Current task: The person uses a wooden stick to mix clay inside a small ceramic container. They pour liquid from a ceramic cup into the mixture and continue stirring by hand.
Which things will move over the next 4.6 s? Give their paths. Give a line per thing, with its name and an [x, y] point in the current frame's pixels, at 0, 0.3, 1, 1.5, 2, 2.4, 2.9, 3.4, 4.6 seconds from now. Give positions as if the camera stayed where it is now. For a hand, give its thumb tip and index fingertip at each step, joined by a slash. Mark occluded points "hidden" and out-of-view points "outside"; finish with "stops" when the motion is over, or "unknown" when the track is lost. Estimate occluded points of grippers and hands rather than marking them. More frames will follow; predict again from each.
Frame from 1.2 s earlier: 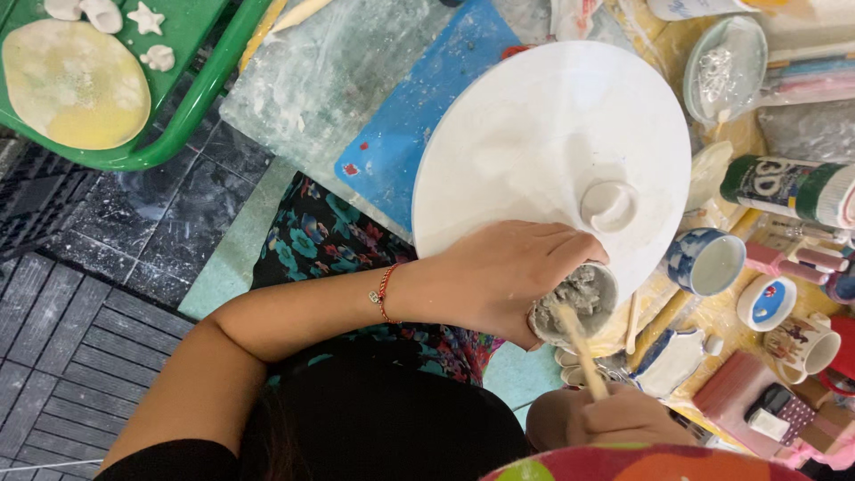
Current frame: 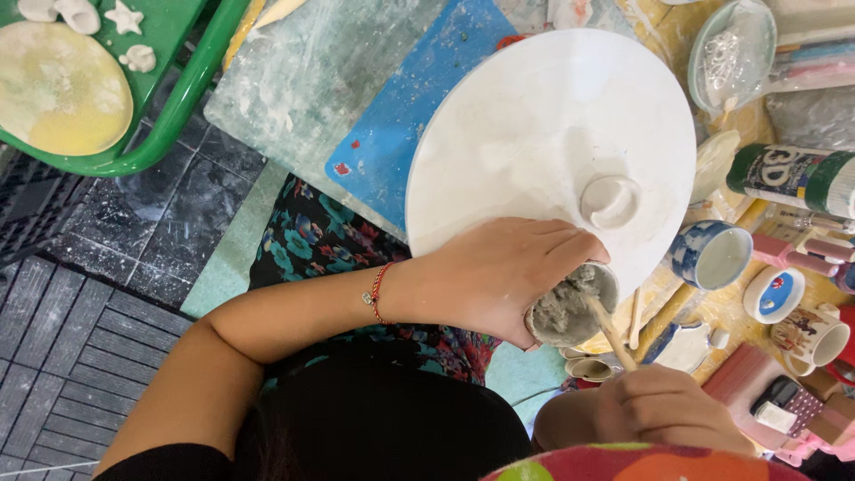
wooden mixing stick: [612, 334] [593, 315] [641, 360] [587, 303] [626, 356] [583, 324] [584, 322] [569, 308] [583, 313]
left hand: [544, 339]/[593, 270] [557, 339]/[605, 258] [548, 338]/[599, 266] [561, 344]/[606, 261] [547, 342]/[604, 256] [550, 352]/[611, 268] [551, 347]/[592, 264] [535, 353]/[617, 263] [560, 342]/[594, 254]
right hand: [682, 456]/[663, 439] [729, 452]/[659, 419] [756, 469]/[692, 443] [735, 432]/[639, 397] [693, 408]/[700, 416] [723, 455]/[640, 430] [679, 463]/[620, 432] [674, 431]/[612, 407] [637, 451]/[603, 428]

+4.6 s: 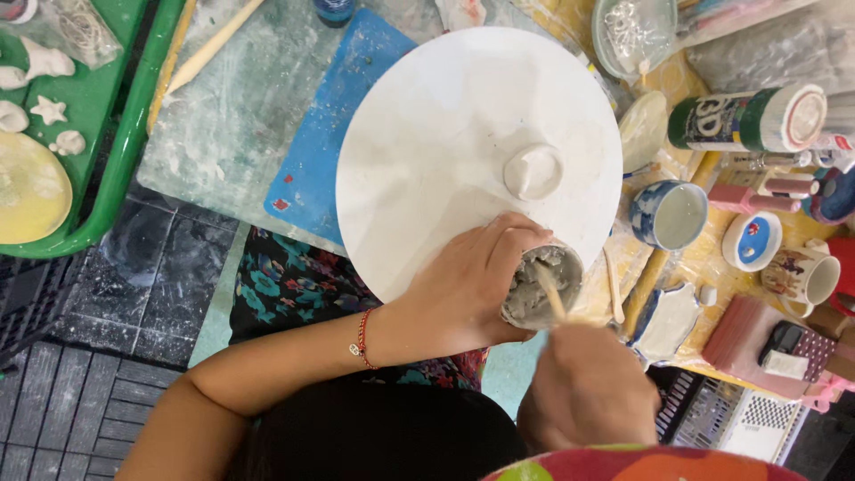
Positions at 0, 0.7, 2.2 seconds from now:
small ceramic container of gray clay: [541, 285] [530, 285] [523, 293]
wooden mixing stick: [553, 297] [568, 282] [527, 310]
left hand: [537, 329]/[546, 239] [520, 331]/[540, 240] [504, 339]/[536, 246]
right hand: [620, 424]/[595, 406] [729, 368]/[651, 353] [557, 431]/[571, 409]

